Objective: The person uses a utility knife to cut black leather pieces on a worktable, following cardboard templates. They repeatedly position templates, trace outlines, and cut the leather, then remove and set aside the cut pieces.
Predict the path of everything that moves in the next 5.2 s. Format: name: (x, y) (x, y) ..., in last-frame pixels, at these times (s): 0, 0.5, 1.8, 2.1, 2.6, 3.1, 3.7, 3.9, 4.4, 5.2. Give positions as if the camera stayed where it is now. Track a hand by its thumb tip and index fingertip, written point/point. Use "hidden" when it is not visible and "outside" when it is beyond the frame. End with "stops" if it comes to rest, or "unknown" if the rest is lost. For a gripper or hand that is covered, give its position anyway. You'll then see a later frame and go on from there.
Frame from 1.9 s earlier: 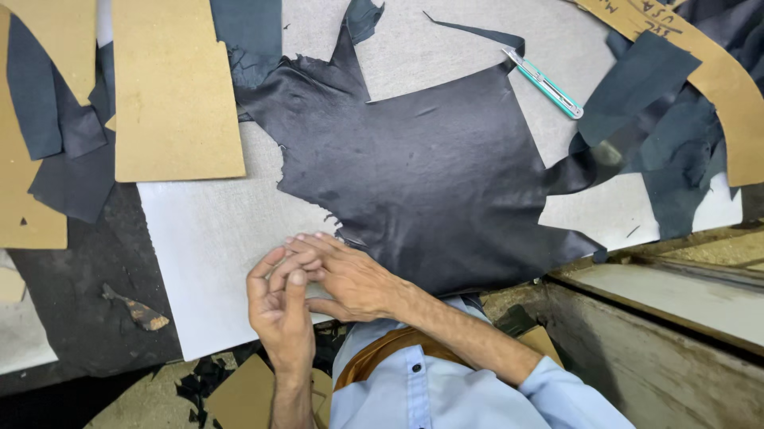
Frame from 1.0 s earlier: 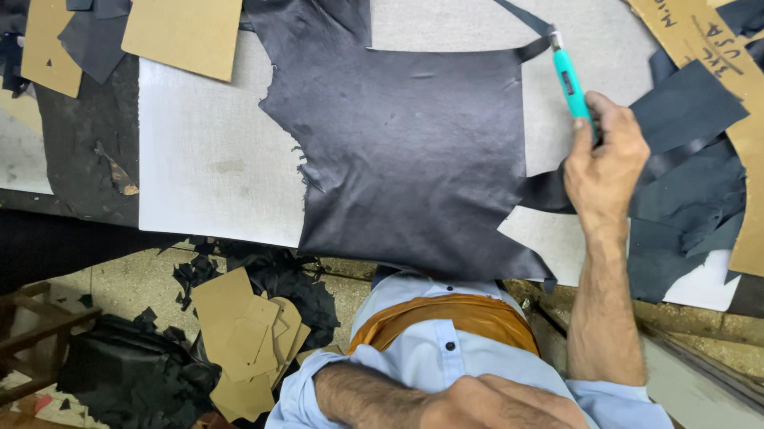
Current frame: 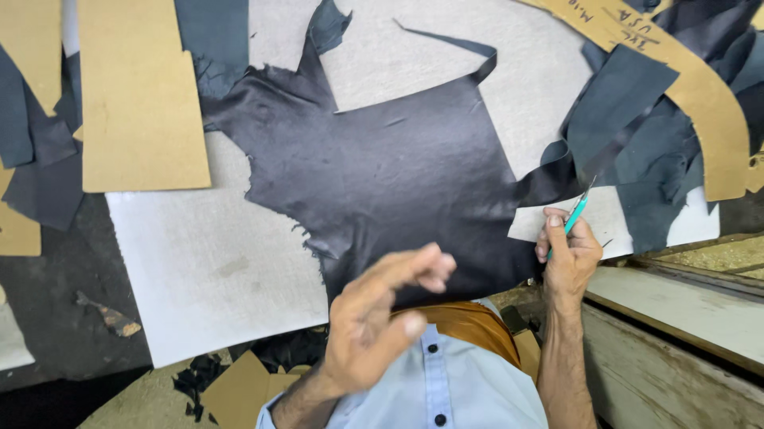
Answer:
teal utility knife: (573, 217) (568, 212) outside outside outside outside outside outside outside outside
left hand: (422, 325)/(432, 249) (445, 173)/(390, 123) (430, 141)/(376, 98) (421, 139)/(372, 101) (419, 144)/(368, 107) (421, 141)/(372, 105) (428, 143)/(375, 106) (432, 140)/(379, 102) (427, 141)/(376, 105) (424, 137)/(377, 101)
right hand: (552, 219)/(546, 215) (546, 222)/(532, 214) outside outside outside outside outside outside outside outside

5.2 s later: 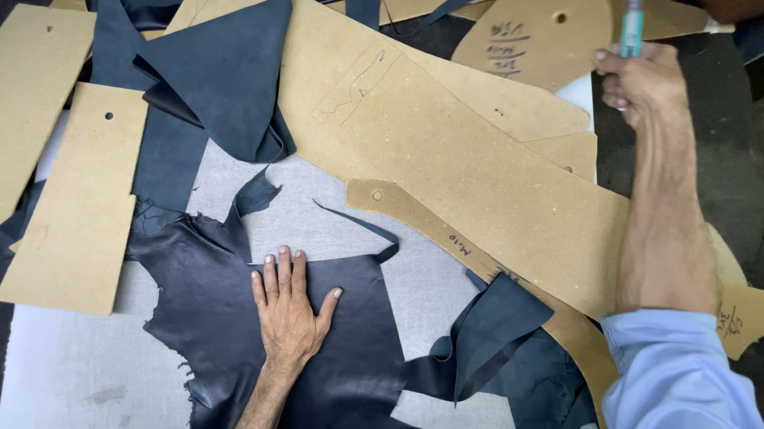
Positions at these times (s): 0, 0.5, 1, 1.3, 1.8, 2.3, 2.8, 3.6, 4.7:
teal utility knife: (632, 29) (604, 191) (574, 364) (449, 352) (419, 349) (411, 346) (400, 345) (422, 343) (416, 336)
rounded cardboard template with hole: (534, 42) (591, 206) (453, 340) (335, 353) (292, 351) (310, 337) (312, 329) (302, 333) (304, 330)
left hand: (337, 292)/(298, 254) (391, 326)/(339, 278) outside/(401, 401) (288, 416)/(283, 400) (259, 373)/(271, 344) (267, 366)/(280, 340) (283, 364)/(278, 335) (256, 365)/(246, 336) (261, 368)/(257, 345)
right hand: (596, 57)/(601, 60) (650, 273)/(657, 276) (530, 370)/(546, 359) (423, 368)/(434, 355) (398, 363)/(407, 357) (393, 362)/(402, 356) (384, 363)/(397, 358) (393, 357)/(401, 343) (394, 352)/(399, 341)

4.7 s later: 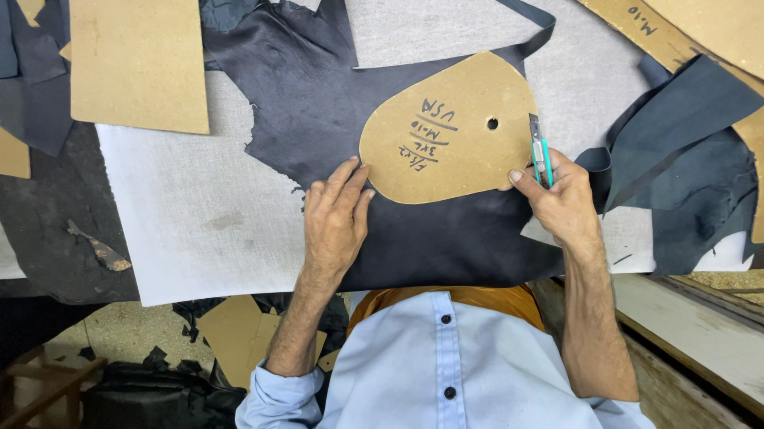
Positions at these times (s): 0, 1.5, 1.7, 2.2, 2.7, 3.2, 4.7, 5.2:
teal utility knife: (541, 155) (519, 189) (521, 189) (540, 190) (540, 193) (536, 194) (530, 178) (531, 179)
rounded cardboard template with hole: (448, 129) (447, 139) (448, 139) (502, 133) (463, 139) (455, 138) (452, 129) (451, 132)
left hand: (369, 194)/(364, 170) (393, 201)/(366, 166) (395, 204)/(369, 166) (463, 230)/(435, 202) (404, 206)/(376, 166) (395, 191)/(371, 154) (354, 175)/(352, 133) (363, 182)/(357, 143)
right hand: (513, 174)/(515, 164) (499, 196)/(521, 158) (500, 198)/(521, 160) (516, 195)/(531, 153) (516, 197)/(532, 159) (509, 195)/(529, 158) (512, 186)/(525, 152) (513, 187)/(525, 153)

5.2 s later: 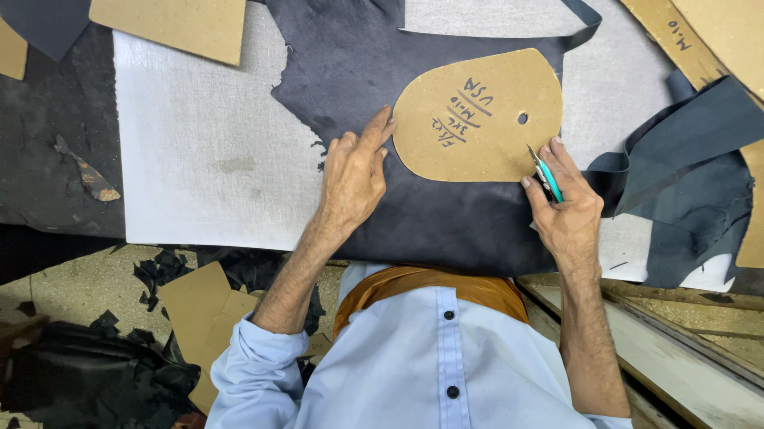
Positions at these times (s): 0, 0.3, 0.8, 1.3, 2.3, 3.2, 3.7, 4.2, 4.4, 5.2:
teal utility knife: (546, 176) (545, 177) (590, 185) (577, 183) (487, 301) (554, 264) (557, 193) (540, 191) stops
rounded cardboard template with hole: (477, 117) (477, 117) (474, 118) (470, 122) (428, 141) (466, 136) (465, 124) stops
left hand: (380, 154)/(382, 112) (391, 162)/(389, 120) (423, 175)/(404, 123) (416, 181)/(399, 128) (400, 192)/(384, 140) (404, 189)/(390, 136) (404, 186)/(388, 133) (408, 185)/(388, 130) stops
right hand: (526, 182)/(544, 150) (526, 184)/(545, 150) (558, 182)/(569, 159) (538, 189)/(558, 156) (481, 258)/(484, 233) (521, 227)/(541, 200) (529, 192)/(542, 161) (527, 185)/(539, 159) stops

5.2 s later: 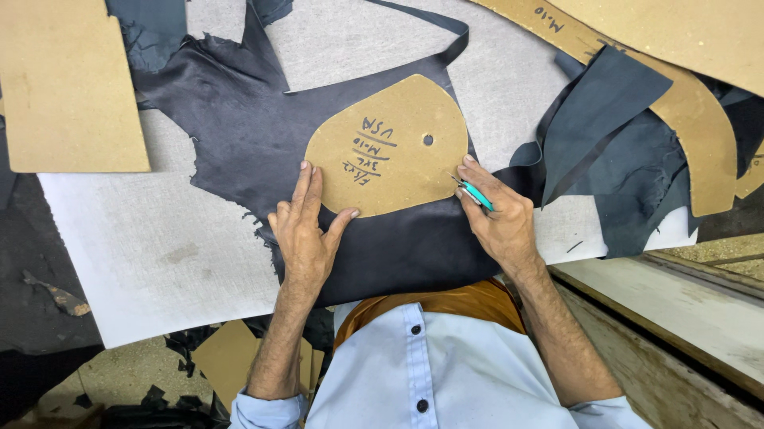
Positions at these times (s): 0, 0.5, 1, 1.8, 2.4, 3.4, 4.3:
teal utility knife: (474, 194) (519, 170) (369, 342) (377, 341) (460, 266) (462, 203) (532, 173)
rounded cardboard template with hole: (387, 147) (391, 145) (338, 179) (345, 179) (379, 155) (387, 150) (389, 150)
left hand: (354, 214)/(317, 174) (358, 214)/(321, 172) (336, 219)/(314, 179) (342, 218)/(314, 177) (346, 221)/(313, 178) (353, 218)/(319, 177) (406, 230)/(381, 196)
right hand: (460, 193)/(461, 169) (482, 193)/(478, 164) (379, 307)/(365, 277) (379, 303)/(375, 270) (457, 241)/(448, 211) (466, 202)/(460, 174) (509, 183)/(507, 168)

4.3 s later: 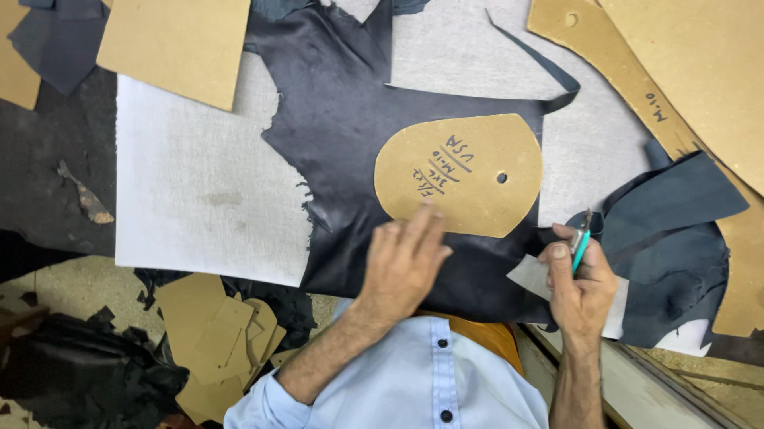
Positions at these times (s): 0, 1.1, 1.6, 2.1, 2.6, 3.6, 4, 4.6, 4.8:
teal utility knife: (580, 242) (538, 126) (549, 171) (529, 222) (490, 260) (511, 162) (463, 109) (508, 117) (583, 115)
left hand: (445, 253)/(437, 214) (491, 227)/(499, 147) (490, 229)/(497, 148) (486, 228)/(495, 147) (488, 230)/(498, 148) (474, 207)/(484, 147) (486, 214)/(483, 160) (477, 220)/(480, 156) (476, 218)/(481, 153)
right hand: (556, 243)/(556, 228) (543, 139)/(538, 118) (549, 184)/(552, 162) (515, 240)/(532, 224) (470, 272)/(492, 259) (512, 169)/(513, 154) (431, 130)/(422, 117) (473, 133)/(455, 114) (555, 126)/(534, 109)

